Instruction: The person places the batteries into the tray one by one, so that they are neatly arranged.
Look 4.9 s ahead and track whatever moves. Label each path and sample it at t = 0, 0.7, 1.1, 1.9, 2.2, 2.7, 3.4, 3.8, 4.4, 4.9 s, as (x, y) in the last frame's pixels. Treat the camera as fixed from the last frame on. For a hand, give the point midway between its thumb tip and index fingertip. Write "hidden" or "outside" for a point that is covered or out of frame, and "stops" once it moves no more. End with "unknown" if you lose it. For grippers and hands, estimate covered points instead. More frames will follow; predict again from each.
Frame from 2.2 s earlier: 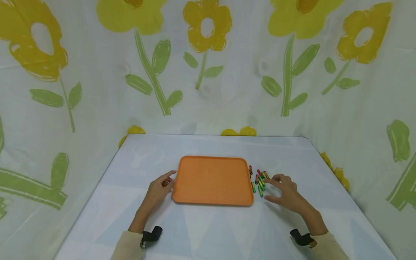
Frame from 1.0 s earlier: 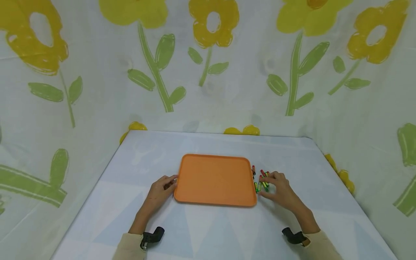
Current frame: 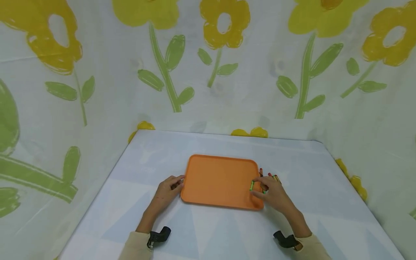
green and yellow battery: (252, 186) (237, 184) (232, 184) (220, 185) (216, 185) (209, 187) (200, 187) (196, 186) (191, 186) (188, 184)
right hand: (250, 189) (235, 188) (230, 187) (218, 188) (214, 189) (207, 190) (198, 190) (193, 189) (188, 188) (186, 187)

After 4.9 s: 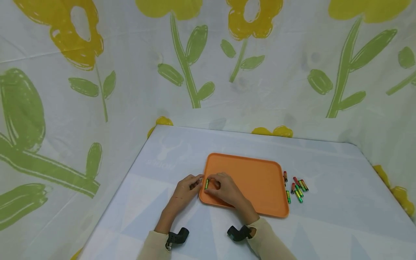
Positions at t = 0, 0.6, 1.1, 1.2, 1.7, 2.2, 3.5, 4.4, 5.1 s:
green and yellow battery: (289, 197) (289, 197) (289, 197) (289, 197) (289, 197) (289, 197) (289, 197) (289, 198) (275, 193)
right hand: (204, 187) (202, 185) (201, 185) (202, 185) (215, 188) (244, 191) (286, 196) (288, 202) (273, 195)

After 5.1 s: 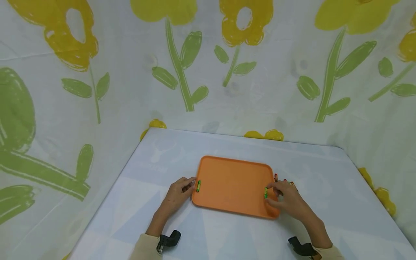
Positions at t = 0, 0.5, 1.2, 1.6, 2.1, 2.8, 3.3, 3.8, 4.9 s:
green and yellow battery: (266, 194) (248, 190) (236, 190) (228, 191) (220, 190) (209, 188) (206, 187) (204, 186) (201, 186)
right hand: (265, 196) (247, 193) (235, 193) (227, 193) (218, 193) (208, 191) (204, 190) (202, 189) (199, 188)

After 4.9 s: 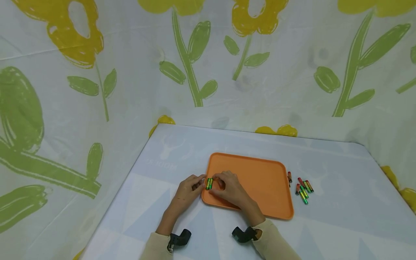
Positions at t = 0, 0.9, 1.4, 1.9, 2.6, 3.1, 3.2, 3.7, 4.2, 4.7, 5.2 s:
right hand: (209, 187) (222, 185) (231, 186) (243, 186) (259, 187) (270, 188) (272, 188) (283, 189) (291, 190) (297, 194) (304, 199)

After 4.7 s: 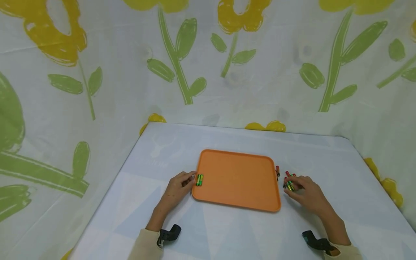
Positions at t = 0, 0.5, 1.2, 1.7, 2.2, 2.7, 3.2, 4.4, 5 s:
green and yellow battery: (291, 189) (291, 189) (291, 192) (282, 189) (265, 186) (251, 185) (239, 184) (220, 182) (212, 182)
right hand: (285, 188) (291, 192) (290, 194) (281, 191) (265, 190) (250, 189) (240, 188) (219, 185) (211, 185)

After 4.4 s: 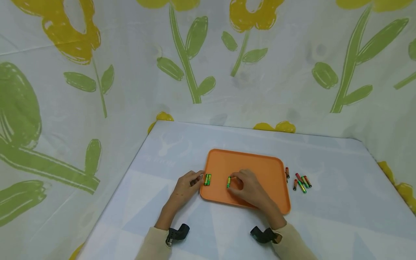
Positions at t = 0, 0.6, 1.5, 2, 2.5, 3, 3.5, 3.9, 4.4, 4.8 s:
green and yellow battery: (229, 183) (221, 182) (214, 180) stops
right hand: (228, 186) (219, 185) (213, 184) (212, 184) (211, 183) (225, 183) (255, 182) (279, 183) (297, 187) (301, 188)

